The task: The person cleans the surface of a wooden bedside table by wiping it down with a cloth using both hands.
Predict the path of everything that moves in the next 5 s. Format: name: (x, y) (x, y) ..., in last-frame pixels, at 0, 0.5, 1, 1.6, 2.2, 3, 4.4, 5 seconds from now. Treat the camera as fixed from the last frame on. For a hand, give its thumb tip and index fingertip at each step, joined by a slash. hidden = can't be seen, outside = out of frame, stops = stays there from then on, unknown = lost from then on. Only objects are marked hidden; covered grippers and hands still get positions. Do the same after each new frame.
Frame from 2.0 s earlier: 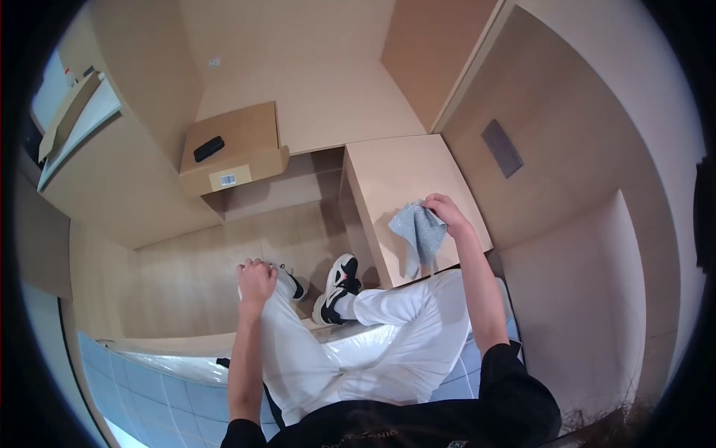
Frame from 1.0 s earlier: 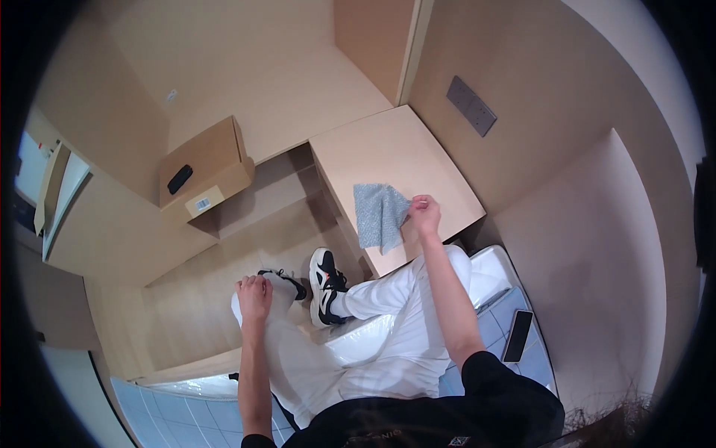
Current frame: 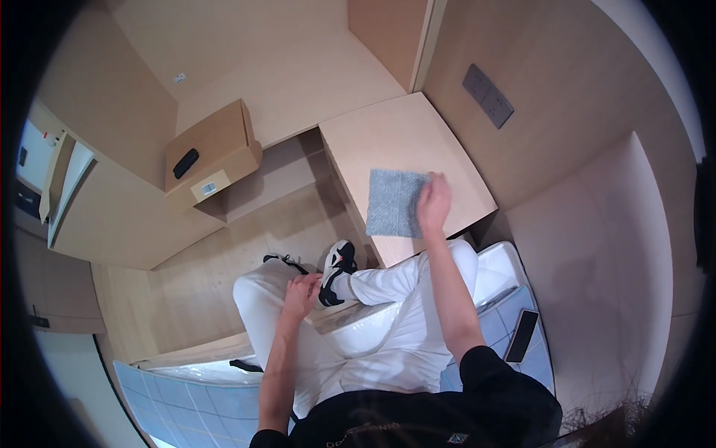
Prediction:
blue-gray cleaning cloth: (398, 203) (394, 213) (396, 216) (396, 212) (397, 212) (395, 209) (394, 197) (393, 177)
left hand: (318, 284)/(319, 278) (385, 240)/(387, 222) (391, 211)/(384, 193) (392, 207)/(383, 186) (394, 209)/(390, 187) (394, 204)/(388, 183) (392, 191)/(385, 171) (391, 170)/(382, 152)
right hand: (426, 184)/(429, 174) (381, 222)/(383, 196) (393, 211)/(400, 190) stops

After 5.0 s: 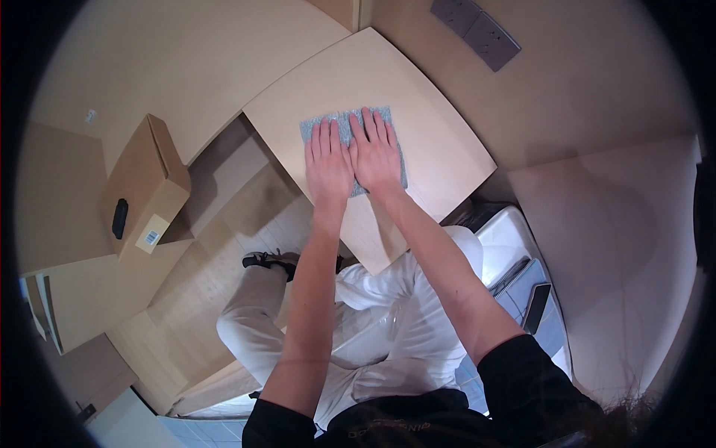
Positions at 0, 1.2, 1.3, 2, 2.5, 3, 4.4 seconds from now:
blue-gray cleaning cloth: (354, 151) (334, 91) (337, 97) (362, 198) (361, 214) (331, 193) (284, 116)
left hand: (349, 143)/(332, 123) (323, 84)/(312, 68) (327, 90)/(316, 74) (360, 191)/(340, 169) (355, 214)/(344, 186) (326, 186)/(318, 157) (278, 108)/(265, 91)
right hand: (353, 141)/(355, 116) (331, 80)/(334, 61) (336, 86)/(337, 67) (365, 191)/(367, 162) (360, 216)/(372, 189) (329, 187)/(349, 162) (280, 105)/(290, 81)

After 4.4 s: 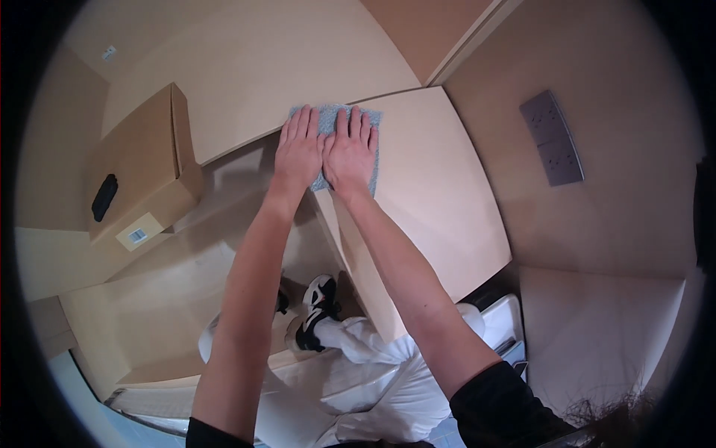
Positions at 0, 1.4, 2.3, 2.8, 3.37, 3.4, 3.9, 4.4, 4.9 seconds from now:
blue-gray cleaning cloth: (328, 146) (421, 112) (441, 148) (477, 232) (393, 235) (392, 236) (389, 239) (392, 222) (393, 211)
left hand: (323, 134)/(313, 108) (420, 106)/(407, 85) (447, 147)/(441, 124) (480, 233)/(477, 208) (397, 232)/(382, 205) (390, 234)/(375, 206) (392, 234)/(381, 206) (388, 219)/(382, 192) (391, 207)/(384, 181)
right hand: (329, 134)/(346, 110) (432, 104)/(441, 89) (452, 146)/(453, 127) (483, 233)/(490, 211) (401, 231)/(414, 204) (396, 233)/(409, 205) (395, 233)/(404, 206) unknown

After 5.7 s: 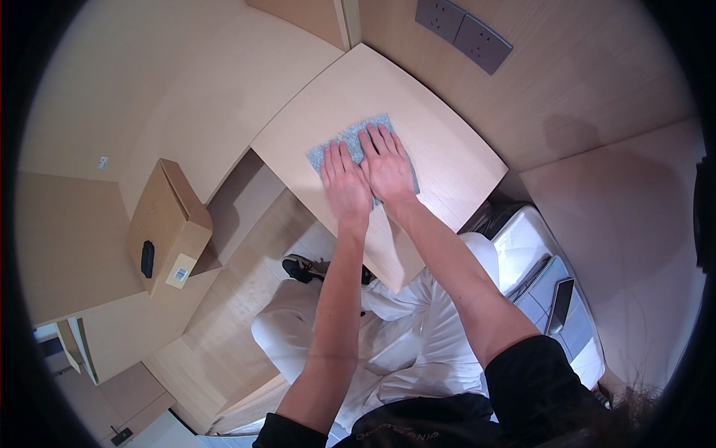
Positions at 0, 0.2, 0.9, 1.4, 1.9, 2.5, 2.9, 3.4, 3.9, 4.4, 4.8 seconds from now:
blue-gray cleaning cloth: (362, 164) (361, 162) (358, 155) (356, 148) (354, 143) (352, 138) (355, 139) (385, 195) (382, 197) (377, 223) (381, 221)
left hand: (356, 162)/(341, 143) (356, 161)/(340, 142) (351, 153)/(338, 135) (350, 147)/(335, 130) (354, 141)/(333, 125) (352, 134)/(331, 120) (349, 136)/(335, 117) (360, 177)/(376, 148) (384, 222)/(368, 196) (371, 225)/(365, 200) (379, 213)/(363, 189)
right hand: (366, 157)/(364, 132) (365, 157)/(363, 131) (358, 151)/(359, 125) (359, 142)/(356, 120) (358, 137)/(355, 116) (356, 131)/(354, 110) (359, 132)/(359, 111) (381, 227)/(404, 204) (379, 206)/(375, 177) (380, 222)/(381, 194) (385, 214)/(382, 188)

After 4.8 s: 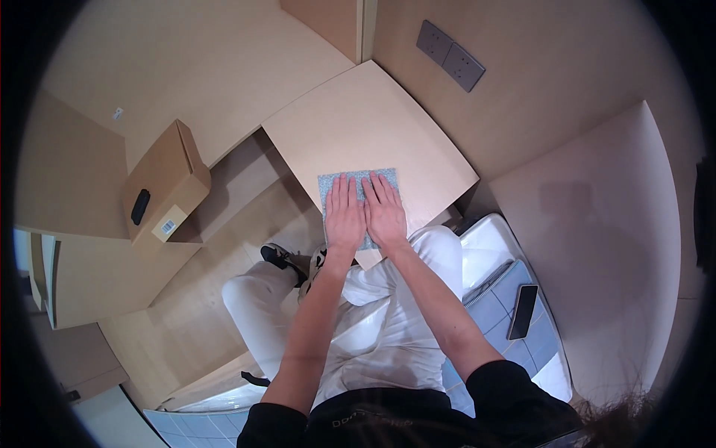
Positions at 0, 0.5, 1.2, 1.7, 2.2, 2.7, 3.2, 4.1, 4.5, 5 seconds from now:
blue-gray cleaning cloth: (361, 208) (361, 206) (363, 204) (360, 201) (359, 197) (359, 194) (356, 186) (355, 184) (356, 181) (356, 176)
left hand: (361, 202)/(350, 179) (360, 200)/(351, 177) (360, 196)/(348, 173) (360, 192)/(346, 170) (357, 187)/(346, 168) (358, 182)/(344, 165) (356, 178)/(342, 161) (352, 176)/(339, 156) (353, 172)/(340, 153) (354, 167)/(344, 147)
right hand: (366, 202)/(367, 179) (367, 200)/(368, 177) (367, 195)/(369, 172) (365, 191)/(367, 169) (360, 185)/(366, 165) (359, 182)/(365, 160) (358, 177)/(364, 155) (356, 176)/(357, 157) (355, 172)/(356, 152) (358, 166)/(359, 143)

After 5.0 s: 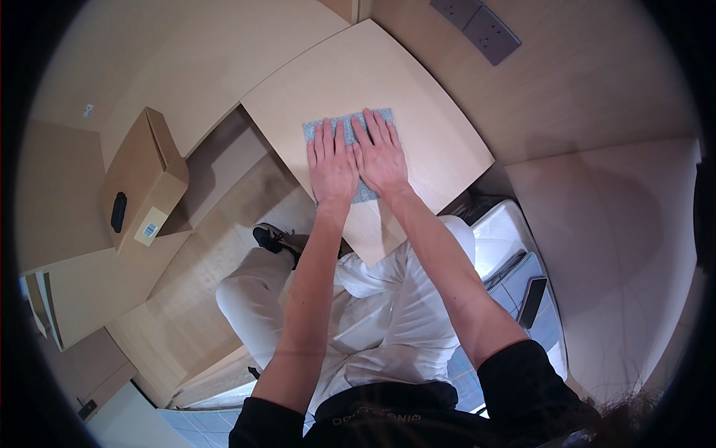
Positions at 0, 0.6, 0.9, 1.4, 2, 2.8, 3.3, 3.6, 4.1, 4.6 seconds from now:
blue-gray cleaning cloth: (354, 157) (351, 146) (350, 141) (350, 129) (351, 123) (352, 115) (351, 111) (351, 109) stops
left hand: (352, 146)/(339, 123) (351, 136)/(343, 113) (350, 130)/(340, 107) (347, 118)/(340, 96) (348, 114)/(340, 92) (350, 105)/(338, 89) (349, 100)/(337, 88) stops
right hand: (355, 144)/(357, 118) (357, 133)/(355, 108) (353, 128)/(352, 104) (352, 116)/(353, 95) (357, 109)/(359, 89) (359, 100)/(360, 88) (361, 96)/(362, 84) (360, 94)/(363, 82) stops

